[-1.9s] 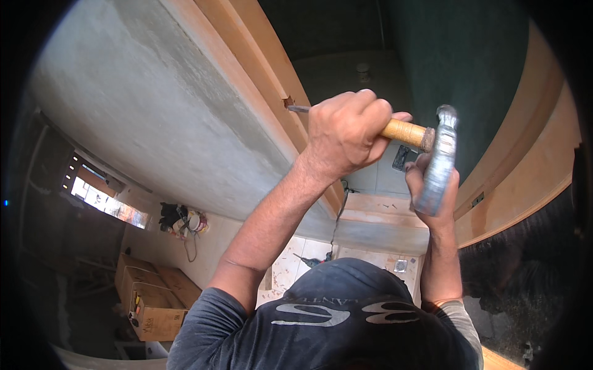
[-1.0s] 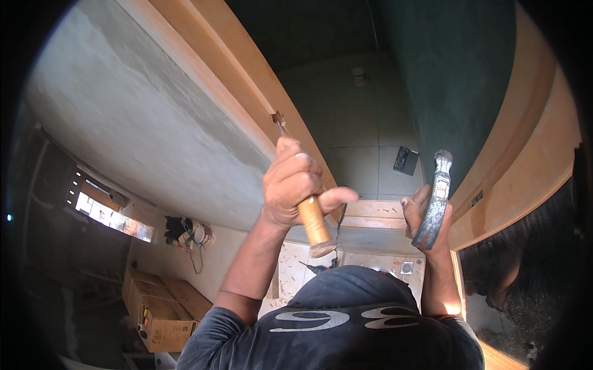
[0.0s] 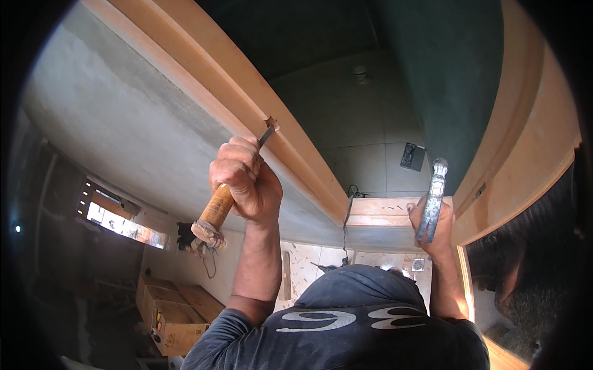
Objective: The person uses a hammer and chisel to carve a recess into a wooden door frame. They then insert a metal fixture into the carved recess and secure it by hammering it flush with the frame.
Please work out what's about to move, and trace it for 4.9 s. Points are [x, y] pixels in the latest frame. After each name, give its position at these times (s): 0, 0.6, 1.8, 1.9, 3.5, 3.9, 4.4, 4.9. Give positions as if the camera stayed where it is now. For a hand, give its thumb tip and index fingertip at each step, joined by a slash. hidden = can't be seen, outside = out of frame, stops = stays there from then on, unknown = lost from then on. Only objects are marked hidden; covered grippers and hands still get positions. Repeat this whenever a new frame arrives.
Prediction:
wooden-handled chisel: [233, 179] [276, 195] [339, 165] [338, 166] [276, 265] [284, 268] [288, 274] [278, 283]
steel claw hammer: [433, 203] [429, 206] [412, 194] [412, 194] [289, 255] [295, 260] [297, 265] [288, 279]
small cylindrical metal fixture: hidden hidden hidden hidden [428, 212] [401, 197] [306, 150] [277, 123]
left hand: [212, 182]/[248, 182] [316, 222]/[287, 200] [379, 165]/[344, 164] [379, 167]/[344, 165] [302, 258]/[287, 243] [305, 263]/[291, 249] [307, 269]/[292, 257] [296, 282]/[282, 274]
right hand: [410, 205]/[417, 216] [407, 207]/[417, 219] [391, 200]/[401, 207] [390, 200]/[401, 207] [433, 216]/[430, 207] [431, 216]/[428, 210] [317, 153]/[315, 145] [288, 125]/[288, 119]

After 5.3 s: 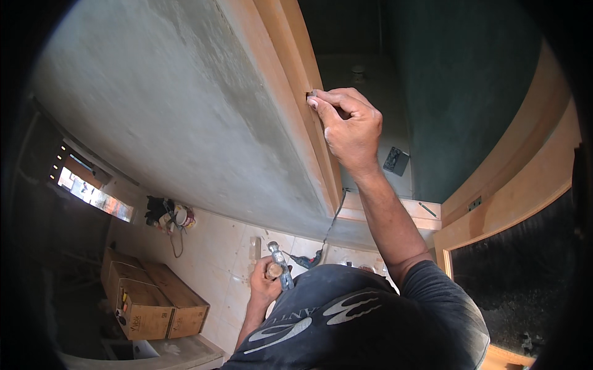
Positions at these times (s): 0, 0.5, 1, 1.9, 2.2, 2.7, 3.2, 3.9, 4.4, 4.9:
wooden-handled chisel: [273, 270] [280, 266] [284, 258] [285, 184] [292, 145] [289, 143] [290, 147] [291, 151] stops
steel claw hammer: [282, 266] [287, 261] [293, 252] [383, 168] [363, 145] [343, 134] [343, 131] [344, 127] [340, 131] [355, 137]
left hand: [290, 271]/[276, 260] [296, 267]/[282, 257] [299, 261]/[289, 244] [307, 162]/[298, 145] [299, 125]/[300, 105] [294, 116]/[291, 104] [292, 116]/[288, 105] [288, 125]/[271, 111] stops
right hand: [318, 99]/[316, 95] [327, 114]/[316, 101] [326, 119]/[311, 93] [355, 201]/[366, 185] [350, 167]/[354, 168] [331, 149]/[338, 129] [332, 149]/[333, 144] [332, 144]/[332, 144] [329, 147]/[332, 142] [331, 150]/[332, 146]

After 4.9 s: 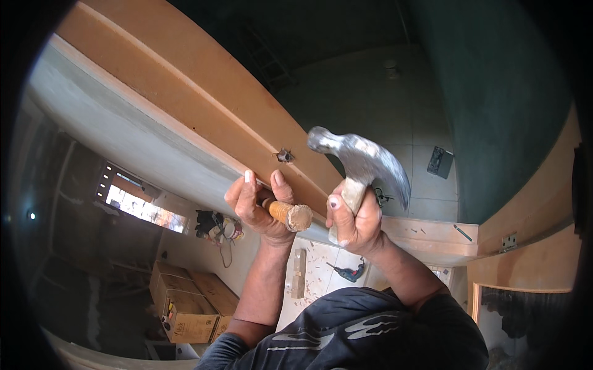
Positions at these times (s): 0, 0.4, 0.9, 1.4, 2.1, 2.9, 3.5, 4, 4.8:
wooden-handled chisel: [279, 210] [275, 209] [275, 214] [264, 244] [241, 216] [204, 131] [279, 302] [301, 336] [282, 330]
steel claw hammer: [357, 178] [347, 174] [333, 177] [368, 192] [379, 197] [427, 205] [357, 265] [381, 280] [417, 327]
left hand: [279, 175]/[249, 176] [279, 173]/[248, 177] [273, 181]/[243, 186] [254, 208]/[244, 212] [239, 165]/[227, 162] [217, 118]/[208, 110] [292, 320]/[287, 321] [310, 334]/[307, 339] [287, 326]/[286, 335]
right hand: [328, 197]/[331, 190] [334, 196]/[337, 180] [325, 199]/[325, 171] [362, 207]/[358, 209] [369, 211]/[369, 215] [414, 216]/[423, 203] [359, 269]/[368, 263] [384, 283]/[395, 288] [410, 330]/[422, 336]

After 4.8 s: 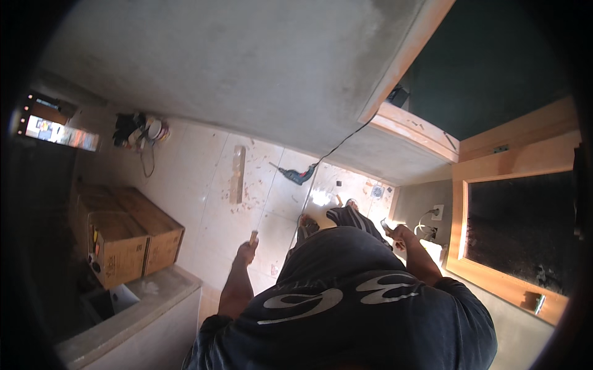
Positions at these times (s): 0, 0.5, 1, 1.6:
wooden-handled chisel: [251, 243] [266, 256] [264, 239] [246, 272]
left hand: [257, 238]/[255, 250] [274, 256]/[268, 259] [272, 238]/[268, 242] [251, 272]/[246, 273]

